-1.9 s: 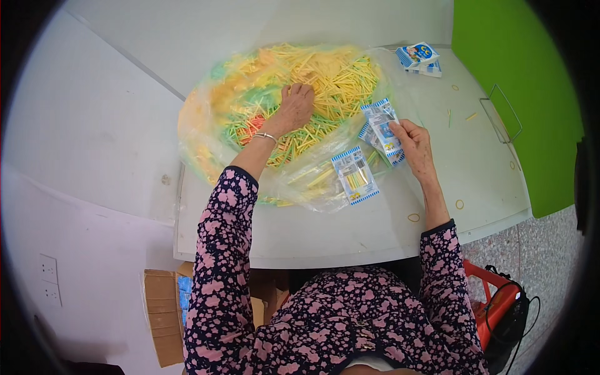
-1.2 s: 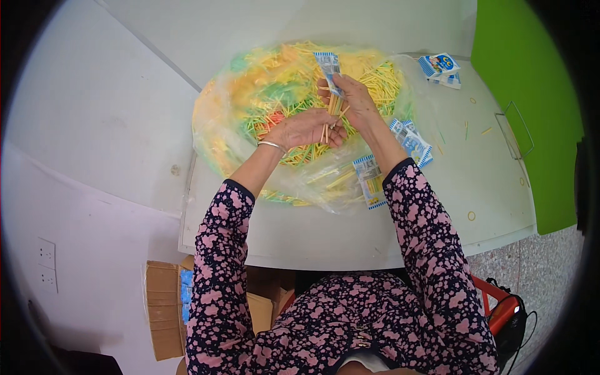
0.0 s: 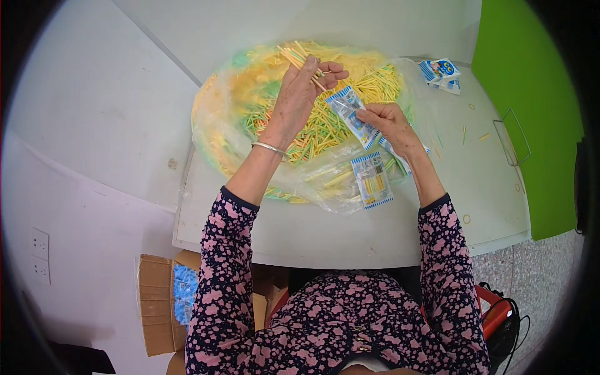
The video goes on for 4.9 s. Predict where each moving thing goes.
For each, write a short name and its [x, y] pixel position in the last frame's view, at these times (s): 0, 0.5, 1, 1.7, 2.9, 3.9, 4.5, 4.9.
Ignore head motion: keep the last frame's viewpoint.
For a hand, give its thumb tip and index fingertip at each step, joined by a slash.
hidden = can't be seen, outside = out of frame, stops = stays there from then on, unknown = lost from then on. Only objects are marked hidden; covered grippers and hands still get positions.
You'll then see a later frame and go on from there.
blue and clear plastic packet: [354, 116] [354, 126] [350, 128] [346, 115] [360, 142] [358, 148] [360, 151] [357, 146]
bunch of thin yellow sticks: [303, 66] [316, 85] [324, 93] [345, 121] [360, 148] [358, 154] stops
left hand: [313, 56]/[332, 68] [329, 83]/[349, 95] [331, 99]/[341, 97] [340, 105]/[338, 85] [313, 102]/[312, 110] [351, 118]/[354, 115] [353, 120]/[357, 124] [354, 136]/[354, 130]
right hand: [358, 115]/[354, 122] [360, 123]/[352, 125] [356, 125]/[351, 128] [348, 122]/[342, 122] [360, 146]/[356, 151] [357, 153]/[350, 151] [357, 152]/[349, 152] [363, 145]/[352, 146]

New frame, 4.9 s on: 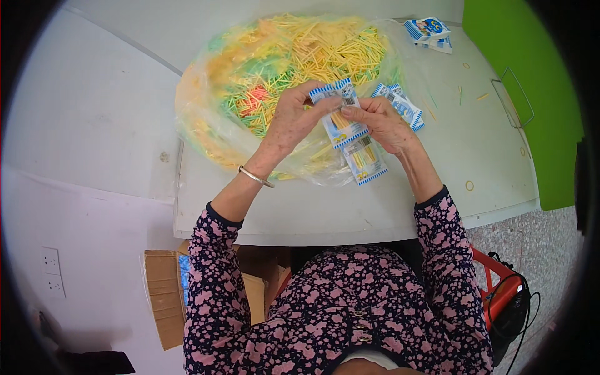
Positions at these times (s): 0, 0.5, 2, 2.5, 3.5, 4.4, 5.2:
blue and clear plastic packet: [339, 113] [339, 113] [339, 125] [338, 129] [368, 151] stops
blue and clear plastic packet: [403, 106] [403, 106] [403, 106] [403, 106] [390, 107] [393, 106] [352, 131]
bunch of thin yellow sticks: [340, 121] [340, 123] [342, 131] [341, 136] [370, 155] stops
left hand: [334, 102]/[334, 97] [342, 108]/[334, 85] [308, 95]/[312, 92] [314, 92]/[316, 80] [357, 140]/[370, 123] [362, 108]/[359, 91] [336, 114]/[337, 107]
right hand: [345, 111]/[335, 114] [340, 126]/[338, 129] [345, 132]/[340, 126] [345, 135]/[339, 130] [396, 112]/[402, 102] [401, 96]/[405, 90] [357, 125]/[359, 127]

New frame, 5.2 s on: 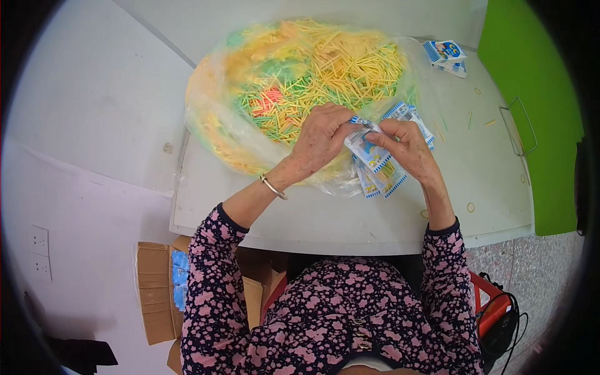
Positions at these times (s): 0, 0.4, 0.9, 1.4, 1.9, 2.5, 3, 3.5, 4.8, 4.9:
blue and clear plastic packet: [368, 145] [402, 108] [398, 111] [402, 108] [350, 53] [313, 58] [351, 75] [344, 98] [339, 96] [338, 94]
bunch of thin yellow and green sticks: hidden hidden hidden hidden [310, 81] [319, 102] [307, 84] [289, 60] [316, 62] [315, 62]
left hand: [353, 126]/[355, 119] [308, 111]/[319, 88] [322, 111]/[331, 95] [317, 95]/[321, 88] [315, 91]/[318, 100] [330, 93]/[334, 105] [319, 84]/[325, 91] [296, 50]/[309, 62] [334, 79]/[328, 67] [336, 84]/[327, 68]
right hand: [372, 139]/[373, 141] [407, 107]/[401, 113] [403, 110]/[398, 117] [406, 108]/[400, 116] [351, 55]/[344, 53] [315, 58]/[310, 59] [355, 74]/[351, 78] [348, 98]/[346, 104] [345, 95]/[338, 97] [344, 94]/[337, 97]

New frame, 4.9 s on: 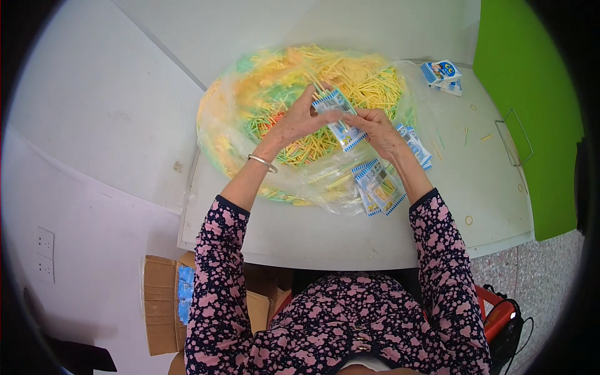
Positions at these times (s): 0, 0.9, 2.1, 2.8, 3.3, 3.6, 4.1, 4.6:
blue and clear plastic packet: [340, 120] [327, 105] [361, 127] [367, 150] [382, 190] [376, 189] stops
blue and clear plastic packet: [415, 146] [415, 146] [415, 146] [415, 146] [408, 151] [413, 138] [406, 133] [390, 150]
blue and clear plastic packet: hidden hidden hidden hidden hidden [410, 156] [392, 149] hidden
bunch of thin yellow and green sticks: [320, 90] [327, 111] [359, 137] [365, 157] [380, 192] stops
left hand: [339, 110]/[331, 95] [323, 92]/[320, 74] [341, 104]/[343, 99] [362, 136]/[362, 119] [373, 179]/[374, 162] [383, 146]/[377, 126] [384, 138]/[377, 125] [380, 131]/[379, 128]
right hand: [346, 119]/[340, 122] [328, 108]/[324, 106] [361, 136]/[357, 134] [371, 150]/[368, 151] [408, 147]/[417, 141] [418, 130]/[423, 128] [411, 129]/[410, 130] [391, 138]/[392, 139]

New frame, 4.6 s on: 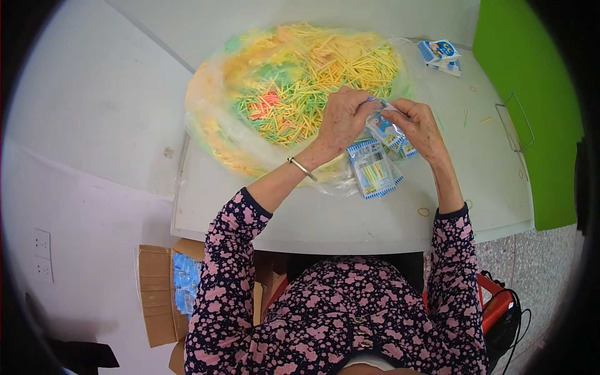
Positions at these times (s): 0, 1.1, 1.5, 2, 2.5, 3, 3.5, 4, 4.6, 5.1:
blue and clear plastic packet: [387, 125] [396, 103] [406, 97] [404, 97] [410, 98] [381, 73] [316, 74] [325, 91] [307, 107] [307, 108]
bunch of thin yellow and green sticks: hidden hidden hidden hidden hidden [306, 83] [288, 97] [281, 89] [269, 73] [265, 72]
left hand: [376, 108]/[375, 104] [279, 109]/[286, 97] [303, 120]/[307, 94] [328, 110]/[345, 91] [326, 114]/[336, 95] [303, 94]/[303, 85] [299, 94]/[307, 95] [291, 83]/[299, 91] [275, 61]/[290, 69] [268, 56]/[293, 65]
right hand: [388, 115]/[389, 117] [407, 100]/[405, 114] [415, 96]/[414, 111] [413, 97]/[411, 111] [416, 97]/[414, 112] [385, 75]/[381, 84] [338, 72]/[337, 81] [342, 89]/[340, 98] [326, 104]/[327, 114] [326, 106]/[322, 115]

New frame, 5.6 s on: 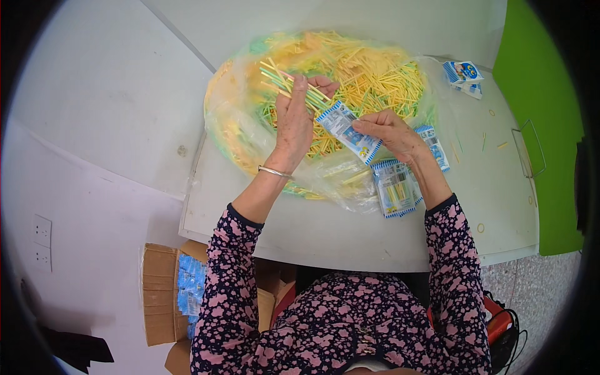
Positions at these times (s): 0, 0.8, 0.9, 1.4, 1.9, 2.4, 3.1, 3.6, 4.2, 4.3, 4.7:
blue and clear plastic packet: [350, 132] [351, 134] [350, 134] [346, 118] [344, 114] [345, 106] [356, 123] [360, 141] [362, 156] [361, 158] [361, 169]
bunch of thin yellow and green sticks: [295, 86] [300, 90] [302, 91] [345, 123] [345, 120] [347, 114] [356, 132] [362, 149] [363, 164] [363, 166] [365, 176]
left hand: [297, 74]/[323, 83] [303, 79]/[329, 90] [310, 83]/[334, 94] [305, 84]/[319, 92] [333, 95]/[335, 90] [343, 96]/[335, 79] [362, 112]/[353, 86] [344, 114]/[346, 118] [344, 148]/[347, 143] [344, 149]/[345, 147] [342, 161]/[346, 159]
right hand: [355, 127]/[348, 132] [356, 129]/[353, 137] [356, 128]/[353, 136] [351, 114]/[345, 118] [352, 110]/[344, 111] [352, 115]/[344, 111] [358, 133]/[353, 136] [365, 150]/[364, 154] [367, 164]/[377, 162] [368, 167]/[383, 164] [367, 172]/[377, 170]

